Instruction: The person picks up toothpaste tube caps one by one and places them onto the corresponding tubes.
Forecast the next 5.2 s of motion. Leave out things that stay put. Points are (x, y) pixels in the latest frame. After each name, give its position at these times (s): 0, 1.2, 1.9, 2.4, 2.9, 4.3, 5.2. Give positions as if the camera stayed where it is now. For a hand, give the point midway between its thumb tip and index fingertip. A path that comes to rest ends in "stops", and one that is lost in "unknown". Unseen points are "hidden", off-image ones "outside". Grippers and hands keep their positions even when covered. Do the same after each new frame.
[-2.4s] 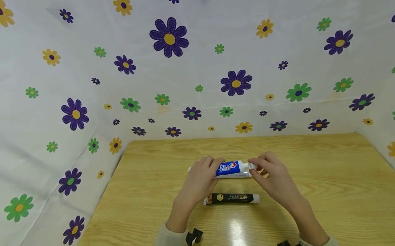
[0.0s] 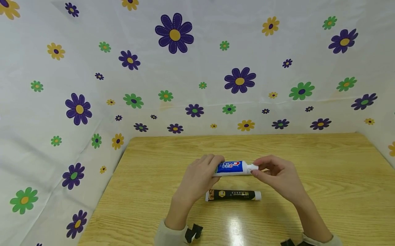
left hand: (215, 165) (218, 162) (221, 164) (222, 164) (223, 164) (222, 164) (223, 167)

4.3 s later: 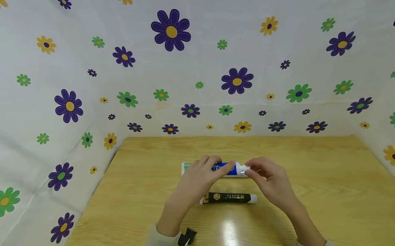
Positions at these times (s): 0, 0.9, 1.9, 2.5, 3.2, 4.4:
left hand: (217, 166) (219, 169) (221, 171) (218, 169) (218, 168) (222, 173)

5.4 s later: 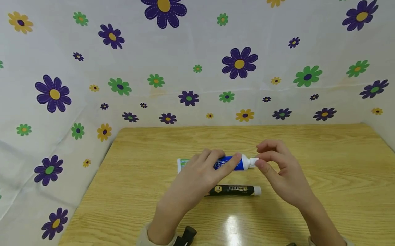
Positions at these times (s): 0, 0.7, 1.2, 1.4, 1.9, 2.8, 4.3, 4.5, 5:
blue and green toothpaste tube: (214, 163) (213, 165) (213, 165) (215, 168) (220, 179) (218, 168) (215, 167) stops
white toothpaste cap: (254, 162) (254, 162) (253, 163) (253, 165) (250, 172) (256, 159) (257, 164) stops
left hand: (222, 163) (221, 164) (220, 164) (223, 165) (222, 173) (224, 165) stops
right hand: (246, 160) (244, 160) (243, 161) (245, 163) (243, 170) (246, 158) (248, 164) stops

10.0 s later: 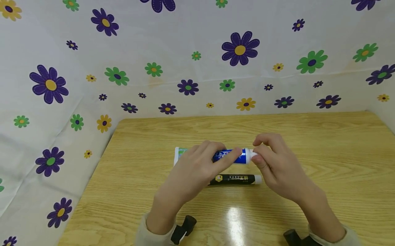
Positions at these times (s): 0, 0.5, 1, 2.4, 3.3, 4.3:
blue and green toothpaste tube: (212, 156) (214, 156) (217, 155) (225, 148) (234, 145) (230, 138)
white toothpaste cap: (254, 156) (254, 155) (254, 153) (262, 149) (274, 144) (263, 138)
left hand: (223, 153) (227, 153) (230, 152) (216, 144) (207, 141) (196, 131)
right hand: (245, 157) (247, 154) (243, 150) (250, 143) (261, 137) (253, 138)

